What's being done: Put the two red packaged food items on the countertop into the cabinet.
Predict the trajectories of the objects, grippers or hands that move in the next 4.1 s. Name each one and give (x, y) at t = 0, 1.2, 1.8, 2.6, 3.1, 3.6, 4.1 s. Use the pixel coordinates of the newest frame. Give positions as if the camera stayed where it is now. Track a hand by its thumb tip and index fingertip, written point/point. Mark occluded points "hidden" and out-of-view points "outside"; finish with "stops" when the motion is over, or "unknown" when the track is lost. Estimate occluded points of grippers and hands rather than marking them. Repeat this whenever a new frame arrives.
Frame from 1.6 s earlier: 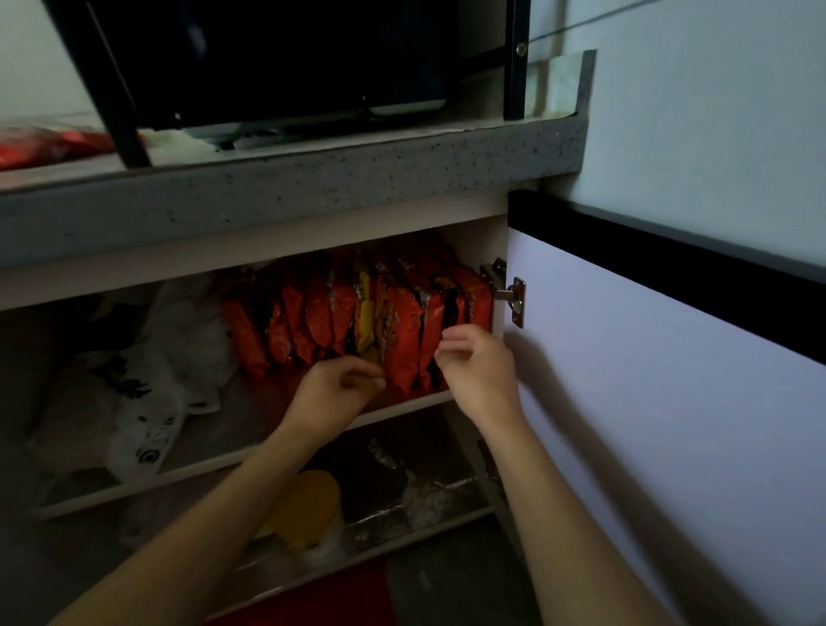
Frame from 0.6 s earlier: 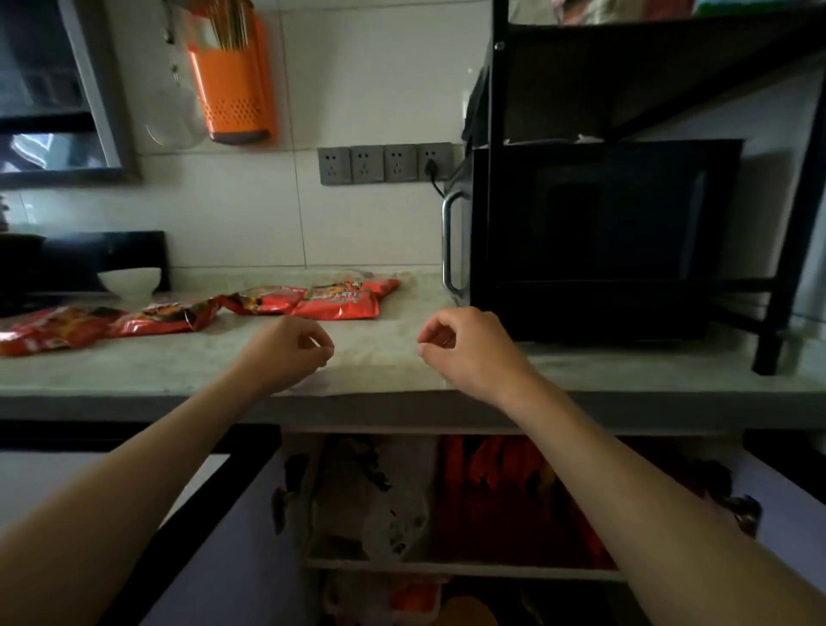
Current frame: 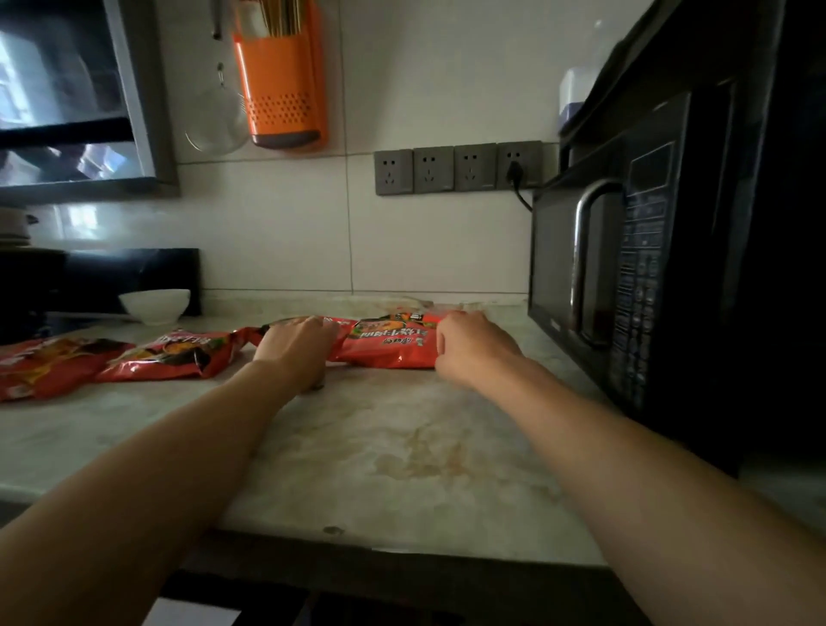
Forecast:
red noodle packet: (290, 336) (310, 305) (302, 332) outside outside outside outside
red noodle packet: (394, 341) (395, 324) (416, 400) outside outside outside outside
left hand: (317, 359)/(337, 333) (313, 284)/(301, 288) (259, 298)/(255, 326) outside outside outside outside
right hand: (447, 354)/(439, 343) (423, 279)/(435, 286) (437, 438)/(431, 367) unknown

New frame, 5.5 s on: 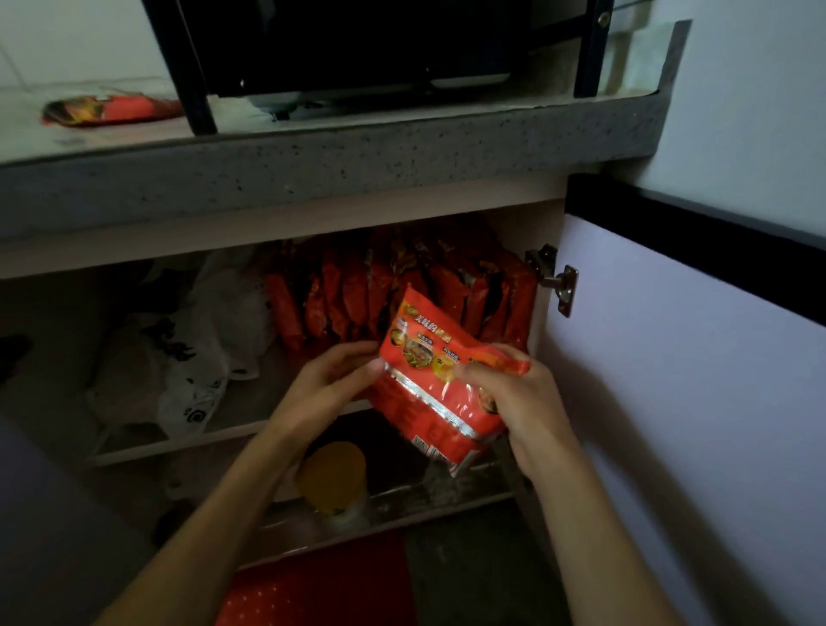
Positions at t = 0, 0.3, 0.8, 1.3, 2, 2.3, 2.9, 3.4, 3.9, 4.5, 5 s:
red noodle packet: (439, 379) (372, 403) (352, 397) (349, 372) (390, 332) (391, 334) (370, 337) stops
red noodle packet: (114, 110) (114, 110) (114, 110) (114, 110) (114, 110) (114, 110) (114, 110) (114, 110) (114, 110) (107, 110) (117, 132)
left hand: (383, 366)/(383, 347) (339, 384)/(342, 383) (340, 388)/(349, 368) (362, 386)/(355, 362) (396, 359)/(376, 307) (394, 360)/(372, 314) (178, 405)/(176, 399) outside outside outside outside
right hand: (447, 372)/(462, 348) (410, 379)/(444, 342) (353, 422)/(348, 392) (395, 393)/(383, 357) (448, 371)/(442, 345) (439, 372)/(437, 352) (285, 397)/(281, 383) outside outside (39, 100)/(33, 108) outside/(65, 95)

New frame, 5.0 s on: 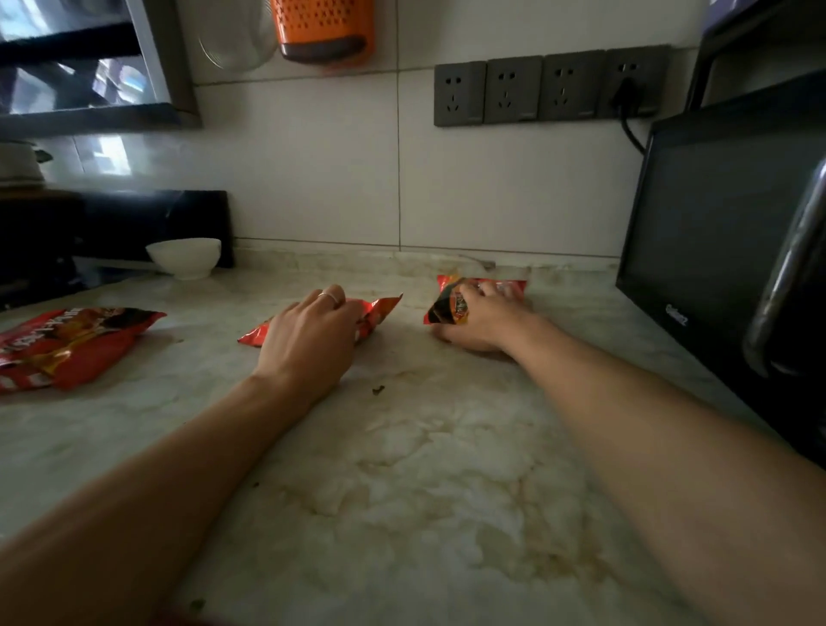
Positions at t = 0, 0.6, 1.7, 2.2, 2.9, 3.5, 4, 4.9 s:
red noodle packet: (323, 323) (381, 396) hidden outside outside outside outside outside
red noodle packet: (472, 299) (518, 449) hidden outside outside outside outside outside
left hand: (350, 323)/(357, 310) (378, 410)/(363, 359) unknown
right hand: (427, 326)/(466, 283) outside/(509, 449) unknown

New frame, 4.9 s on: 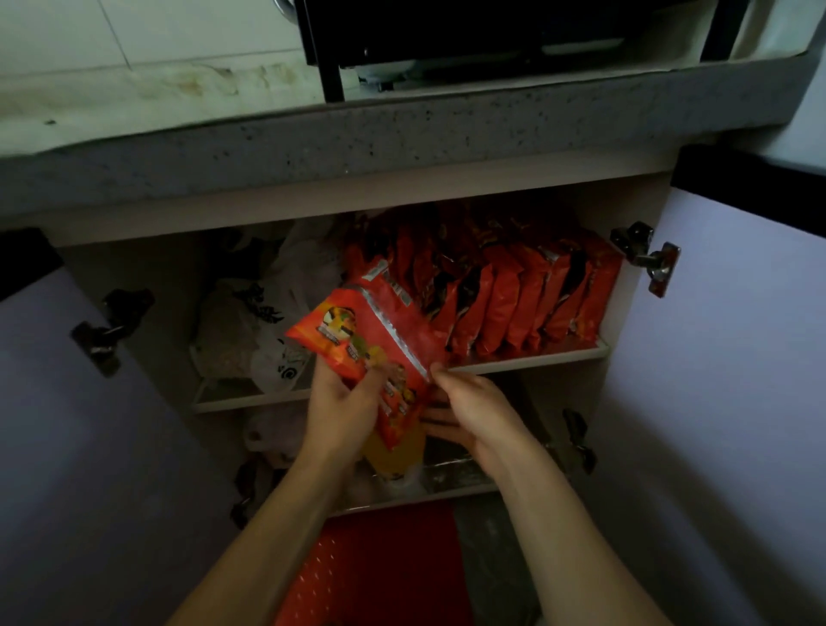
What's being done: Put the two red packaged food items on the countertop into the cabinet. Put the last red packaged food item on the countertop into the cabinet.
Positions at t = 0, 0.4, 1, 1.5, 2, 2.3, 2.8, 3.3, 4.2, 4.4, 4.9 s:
red noodle packet: (370, 348) (393, 281) (418, 291) (418, 293) (419, 307) stops
red noodle packet: outside outside outside outside outside outside outside outside outside outside (256, 325)
left hand: (385, 355)/(365, 330) (406, 314)/(370, 273) (439, 332)/(401, 286) (453, 332)/(406, 288) (321, 371)/(328, 352) outside outside outside unknown
right hand: (429, 363)/(419, 369) (456, 362)/(453, 364) (480, 359)/(475, 355) (474, 357)/(473, 353) (407, 370)/(407, 359) (113, 291)/(116, 279) outside outside outside outside (160, 395)/(207, 324)

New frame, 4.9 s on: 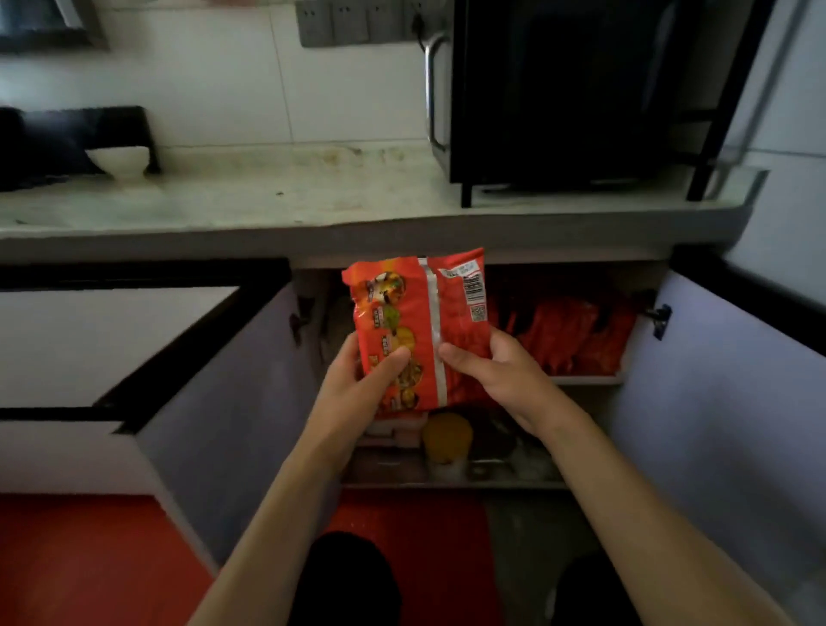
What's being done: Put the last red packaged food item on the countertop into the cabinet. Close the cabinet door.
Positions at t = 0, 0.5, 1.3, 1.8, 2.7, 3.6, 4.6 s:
red noodle packet: (418, 330) (410, 365) (463, 335) (461, 333) (457, 332) hidden hidden
white cabinet door with black trim: (729, 432) (729, 432) (729, 432) (729, 432) (729, 432) (741, 477) (590, 421)
left hand: (408, 352)/(396, 326) (430, 365)/(413, 355) (487, 342)/(465, 323) (487, 352)/(463, 326) (484, 362)/(457, 338) (642, 360)/(647, 360) (481, 347)/(488, 349)
right hand: (435, 345)/(435, 324) (494, 367)/(493, 359) (522, 363)/(520, 359) (519, 359)/(537, 344) (534, 360)/(544, 344) (811, 399)/(825, 354) (539, 352)/(535, 301)

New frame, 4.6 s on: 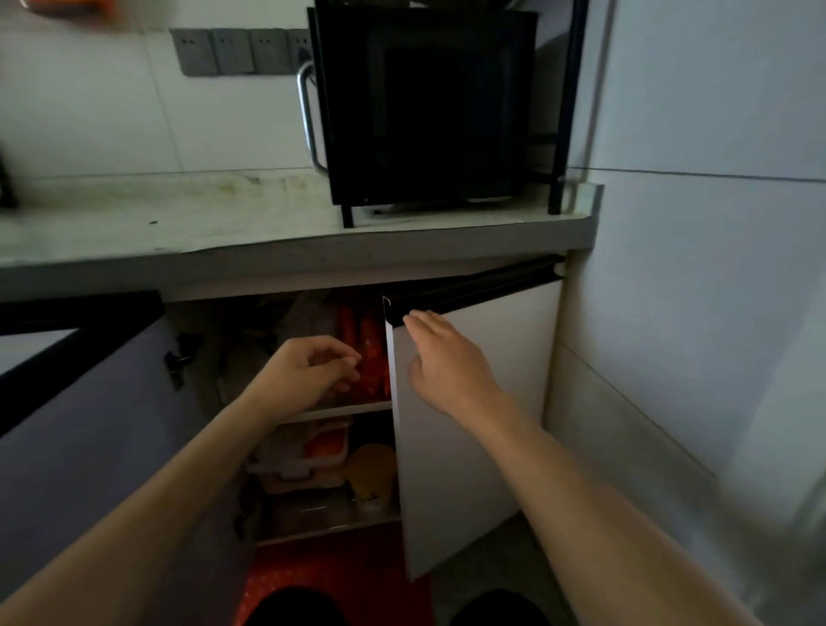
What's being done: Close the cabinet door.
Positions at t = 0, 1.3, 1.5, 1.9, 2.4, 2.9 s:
white cabinet door with black trim: (471, 419) (448, 399) stops
white cabinet door with black trim: (110, 452) (110, 452) (141, 517) (196, 512) (284, 437) (277, 423)
left hand: (354, 358)/(361, 359) outside outside (37, 523)/(58, 468) (317, 376)/(333, 327) (352, 347)/(356, 291)
right hand: (413, 356)/(407, 306) (138, 485)/(137, 458) (33, 516)/(35, 488) (184, 458)/(183, 437) (365, 379)/(360, 371) (400, 342)/(394, 342)

